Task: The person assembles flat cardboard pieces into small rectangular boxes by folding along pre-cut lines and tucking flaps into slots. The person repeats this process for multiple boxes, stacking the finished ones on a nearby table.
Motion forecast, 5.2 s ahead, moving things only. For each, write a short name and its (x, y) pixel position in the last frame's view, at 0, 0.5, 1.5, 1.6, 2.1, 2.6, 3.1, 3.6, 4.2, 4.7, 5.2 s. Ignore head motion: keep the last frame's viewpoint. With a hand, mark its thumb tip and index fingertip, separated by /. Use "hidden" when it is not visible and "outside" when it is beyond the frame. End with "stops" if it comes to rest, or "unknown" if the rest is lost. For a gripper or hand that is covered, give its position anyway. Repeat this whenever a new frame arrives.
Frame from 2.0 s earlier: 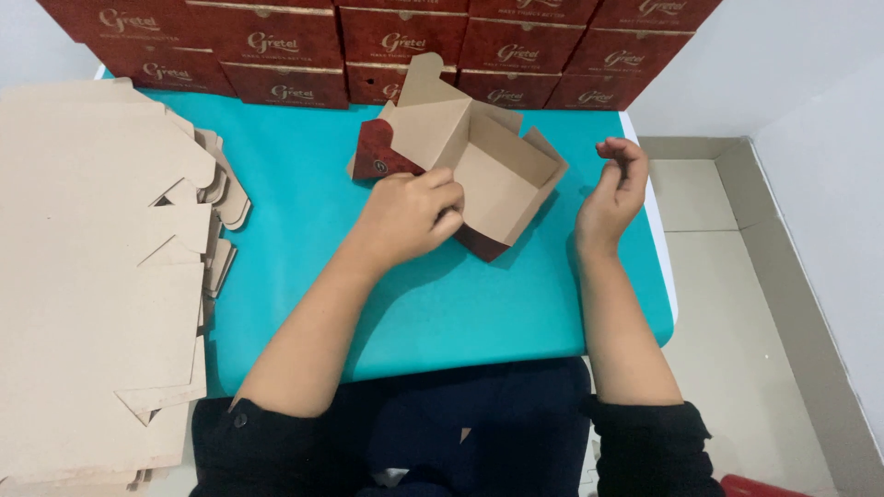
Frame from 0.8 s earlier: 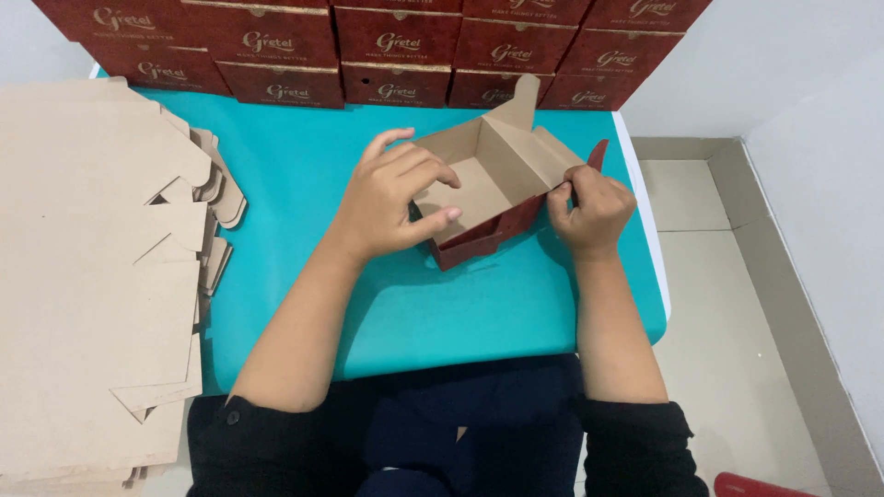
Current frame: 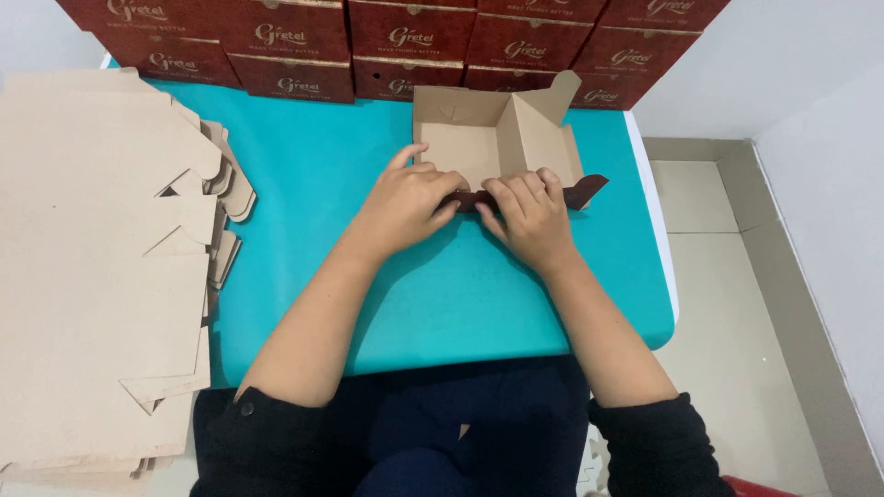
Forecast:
red cardboard box with patterned lid: (495, 149) (496, 149) (499, 152) (498, 150) (500, 150) (498, 151) (500, 151) (470, 181) (462, 199) (463, 195) (447, 161)
left hand: (455, 205)/(456, 195) (451, 192)/(463, 180) (460, 203)/(459, 195) (460, 202)/(457, 192) (457, 196)/(458, 191) (445, 185)/(446, 176) (465, 201)/(461, 194) (361, 110)/(391, 113) (409, 156)/(422, 130) (398, 132)/(388, 109) (381, 113)/(372, 70)
right hand: (480, 201)/(485, 181) (498, 187)/(506, 181) (492, 194)/(485, 179) (493, 195)/(486, 180) (492, 197)/(485, 183) (492, 199)/(484, 185) (492, 199)/(484, 185) (491, 252)/(494, 227) (511, 225)/(518, 206) (585, 157)/(567, 157) (533, 96)/(501, 89)

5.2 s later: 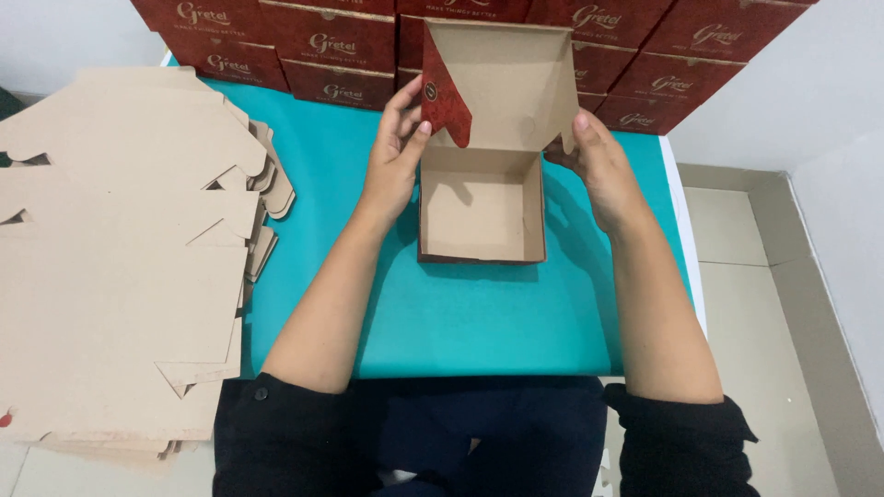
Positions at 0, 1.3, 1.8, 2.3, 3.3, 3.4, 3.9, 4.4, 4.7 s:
red cardboard box with patterned lid: (486, 173) (493, 170) (494, 170) (494, 169) (498, 164) (496, 162) stops
left hand: (426, 122)/(421, 80) (440, 142)/(435, 91) (442, 145)/(437, 94) (438, 148)/(436, 96) (436, 162)/(446, 105) (436, 160)/(445, 104) (437, 168)/(456, 116) (441, 174)/(456, 124) (444, 175)/(448, 109)
right hand: (579, 115)/(544, 106) (553, 181)/(558, 127) (555, 183)/(558, 130) (556, 182)/(559, 130) (552, 176)/(559, 119) (551, 178)/(553, 123) (573, 181)/(570, 123) (549, 180)/(561, 121) (541, 188)/(561, 122)

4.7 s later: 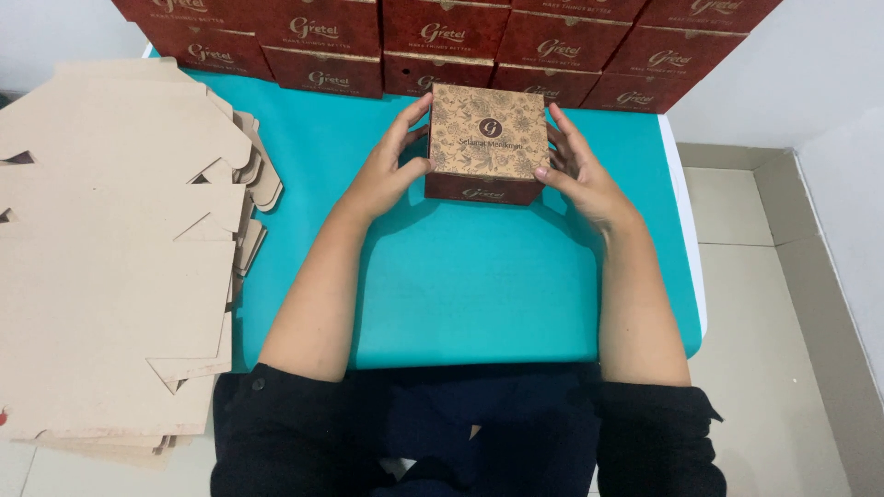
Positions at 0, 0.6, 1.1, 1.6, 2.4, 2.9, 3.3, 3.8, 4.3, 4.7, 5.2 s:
red cardboard box with patterned lid: (486, 142) (486, 144) (486, 136) (32, 78) outside outside hidden hidden hidden hidden hidden
flat die-cut cardboard box blank: (115, 244) (115, 244) (115, 244) (115, 244) (115, 244) (115, 244) (126, 261) (95, 249) (426, 272) (495, 255) (492, 255)
left hand: (432, 163)/(433, 95) (465, 185)/(433, 100) (480, 159)/(430, 72) (58, 137)/outside outside (29, 392)/(22, 308) (50, 454)/(3, 379) outside (314, 435)/(334, 424) (363, 354)/(352, 299) (283, 417)/(272, 371)
right hand: (532, 174)/(550, 104) (512, 200)/(533, 108) (526, 167)/(534, 112) (249, 170)/(173, 92) outside (182, 399)/(149, 328) (177, 443)/(135, 379) (132, 398)/(104, 393) (538, 404)/(518, 394) (573, 405)/(569, 379) (500, 423)/(503, 370)

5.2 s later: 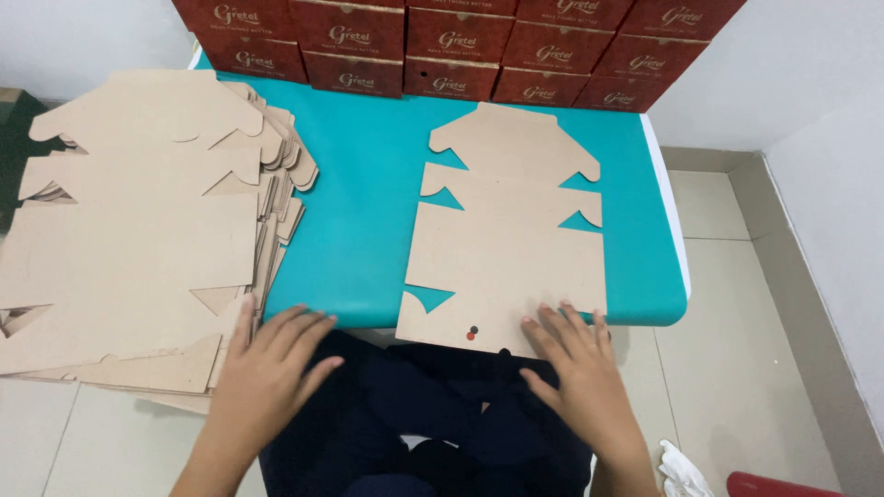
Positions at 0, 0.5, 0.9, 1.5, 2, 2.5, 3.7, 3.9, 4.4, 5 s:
flat die-cut cardboard box blank: (508, 232) (513, 209) (512, 211) (511, 211) (511, 211) (505, 223) (490, 217) stops
left hand: (341, 360)/(332, 319) (511, 343)/(506, 273) (500, 355)/(489, 281) (493, 358)/(490, 288) (500, 353)/(488, 288) (488, 334)/(486, 280) (507, 343)/(507, 270) (504, 340)/(506, 272) (510, 344)/(508, 271) (460, 262)/(406, 214)
right hand: (522, 372)/(525, 322) (535, 271)/(544, 238) (558, 306)/(568, 274) (497, 298)/(494, 263) (505, 312)/(524, 274) (520, 327)/(527, 278) (563, 280)/(567, 266) (514, 288)/(513, 272) (542, 283)/(543, 275) (532, 279)/(579, 223)

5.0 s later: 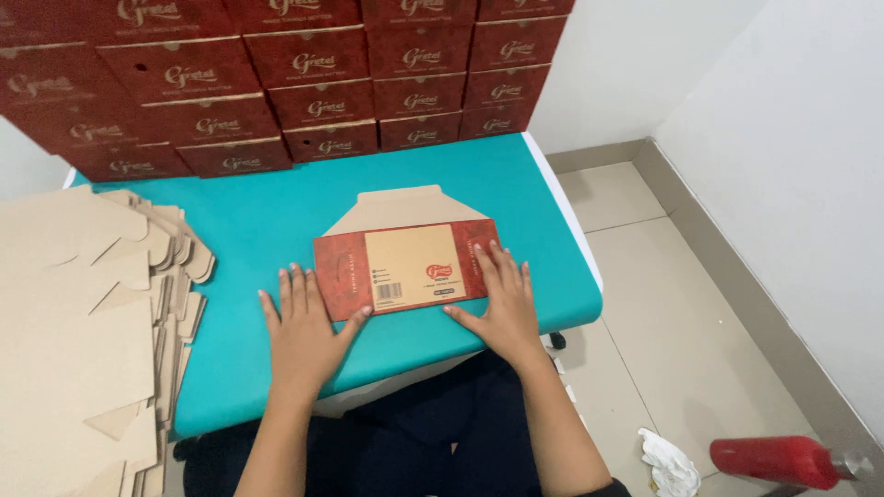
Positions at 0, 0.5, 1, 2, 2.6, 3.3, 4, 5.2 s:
flat die-cut cardboard box blank: (406, 253) (419, 261) (427, 236) (416, 241) (414, 241) (415, 241) (417, 242) (412, 258)
left hand: (372, 310)/(311, 275) (355, 314)/(332, 270) (350, 271)/(323, 229) (441, 375)/(414, 302) (439, 372)/(412, 303) (444, 376)/(412, 302) (414, 369)/(376, 309) (321, 333)/(308, 297)
right hand: (447, 309)/(476, 246) (457, 311)/(483, 260) (409, 327)/(407, 294) (447, 309)/(434, 292) (470, 305)/(459, 291) (454, 308)/(443, 294) (512, 227)/(521, 222) (402, 336)/(389, 320)

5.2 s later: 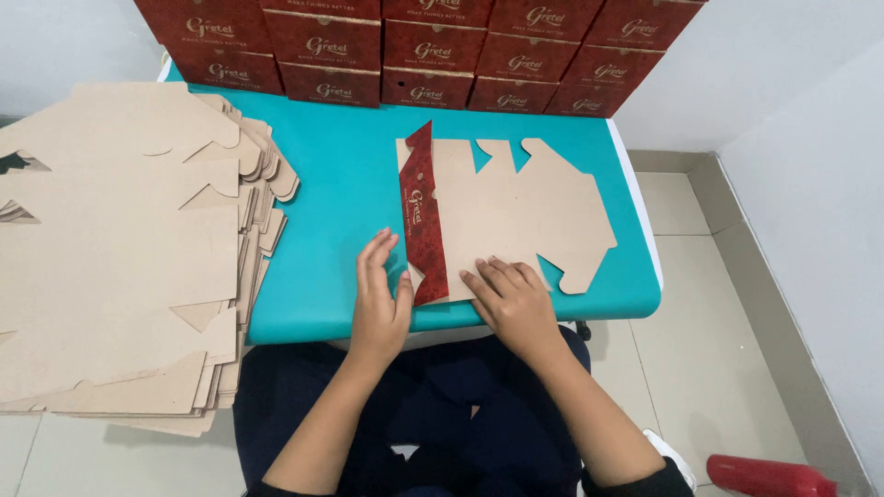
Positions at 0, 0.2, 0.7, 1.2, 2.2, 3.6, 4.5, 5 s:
flat die-cut cardboard box blank: (500, 218) (500, 217) (481, 215) (479, 214) (480, 210) (481, 207) (489, 209) (490, 208)
left hand: (402, 274)/(396, 236) (422, 277)/(424, 244) (378, 257)/(363, 248) (375, 261)/(375, 259) (383, 271)/(390, 262) (396, 287)/(408, 262) (440, 264)/(402, 266) (440, 266)/(406, 262)
right hand: (470, 292)/(461, 274) (455, 308)/(464, 277) (453, 298)/(462, 275) (399, 284)/(403, 259) (446, 258)/(440, 237) (488, 260)/(487, 255) (493, 267)/(494, 249) (493, 265)/(493, 251)

